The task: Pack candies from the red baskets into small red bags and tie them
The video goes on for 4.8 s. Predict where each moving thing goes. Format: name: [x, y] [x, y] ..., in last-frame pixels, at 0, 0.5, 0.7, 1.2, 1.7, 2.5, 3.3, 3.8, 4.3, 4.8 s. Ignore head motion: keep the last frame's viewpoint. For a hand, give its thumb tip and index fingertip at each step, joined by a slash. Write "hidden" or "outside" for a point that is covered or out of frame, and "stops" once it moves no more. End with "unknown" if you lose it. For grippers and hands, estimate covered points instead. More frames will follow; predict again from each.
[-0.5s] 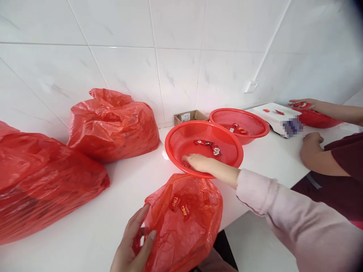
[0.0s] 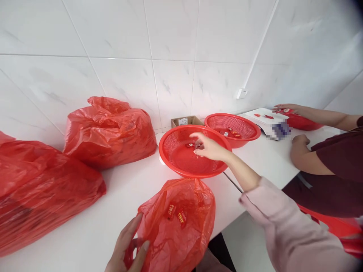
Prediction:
small red plastic bag: [180, 229] [181, 230] [176, 235] [177, 233] [178, 224] [176, 232] [175, 224] [174, 223] [177, 227] [173, 230]
dark red candy packet with white lettering: [199, 145] [215, 173] [185, 195] [173, 218] [173, 218] [173, 218] [173, 218] [173, 218] [173, 218] hidden
dark red candy with white heart label: [210, 152] [210, 152] [210, 152] [210, 152] [208, 151] [182, 193] [172, 207] [172, 207] [172, 207] hidden
red and silver wrapped candy: [191, 144] [191, 144] [191, 144] [191, 144] [191, 144] [191, 144] [192, 145] [191, 149] [178, 216] [173, 216]
right hand: [196, 152]/[190, 139] [217, 180]/[227, 144] [188, 199]/[186, 172] [188, 188]/[178, 182] [201, 151]/[202, 149] [179, 194]/[168, 190] [196, 152]/[190, 146] [188, 149]/[182, 148] [170, 207]/[168, 206] [180, 196]/[168, 194]

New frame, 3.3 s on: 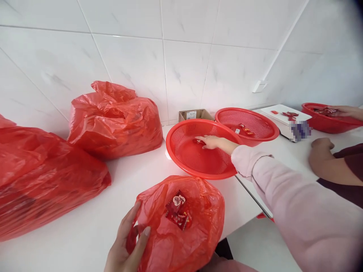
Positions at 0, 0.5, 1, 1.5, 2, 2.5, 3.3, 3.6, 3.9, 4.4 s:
small red plastic bag: [180, 225] [180, 224] [183, 229] [178, 231] [177, 236] hidden outside outside [148, 242] [150, 253]
red and silver wrapped candy: [201, 141] [205, 147] [193, 208] [185, 207] hidden hidden hidden hidden hidden hidden
left hand: [148, 221]/[140, 203] [148, 221]/[140, 202] [149, 229]/[141, 205] [146, 233]/[137, 207] [125, 261]/[125, 237] unknown
right hand: [204, 148]/[197, 140] [198, 145]/[191, 144] [177, 209]/[174, 206] [187, 195]/[174, 191] [233, 207]/[227, 208] [223, 146]/[215, 147] [148, 209]/[144, 195] outside/[162, 253] [148, 186]/[133, 182] [192, 209]/[189, 220]

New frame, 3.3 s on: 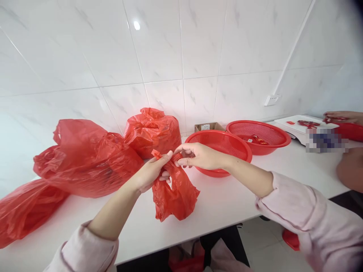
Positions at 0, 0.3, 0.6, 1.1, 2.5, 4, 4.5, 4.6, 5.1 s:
small red plastic bag: [175, 190] [172, 187] [176, 187] [175, 203] [183, 212] [175, 208] [169, 204] [172, 211] [168, 210]
left hand: [174, 151]/[176, 169] [180, 160]/[183, 169] [170, 173]/[175, 173] [147, 195]/[153, 190] [167, 203]/[173, 194] [170, 187]/[176, 195] [177, 204]/[176, 206] [176, 207]/[176, 206] [161, 198]/[158, 204]
right hand: [178, 161]/[175, 159] [183, 174]/[184, 174] [177, 159]/[168, 159] [201, 182]/[200, 192] [187, 186]/[188, 191] [182, 173]/[181, 168] [179, 200]/[166, 184] [176, 207]/[164, 186] [174, 210]/[164, 201]

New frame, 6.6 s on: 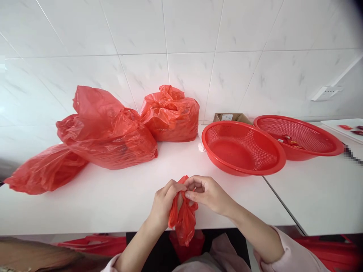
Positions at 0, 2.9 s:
left hand: [182, 194]/[185, 192] [190, 173]/[188, 165]
right hand: [185, 194]/[183, 192] [310, 166]/[322, 157]

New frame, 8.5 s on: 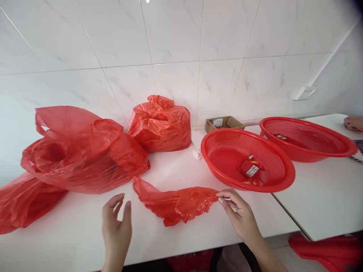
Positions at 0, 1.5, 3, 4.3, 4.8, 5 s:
small red plastic bag: [177, 202] [181, 215] [190, 207] [210, 218] [204, 215] [207, 213]
red box with white label: [249, 168] [249, 168] [249, 168] [240, 153] [211, 202] [210, 202]
left hand: [134, 201]/[129, 195] [150, 231]/[170, 221] [158, 205]/[166, 193] [179, 215]/[176, 191] [178, 217]/[176, 189] [178, 223]/[181, 190]
right hand: [221, 199]/[216, 198] [196, 188]/[194, 183] [195, 207]/[194, 207] [238, 165]/[228, 154] [218, 201]/[205, 190] [242, 161]/[232, 152]

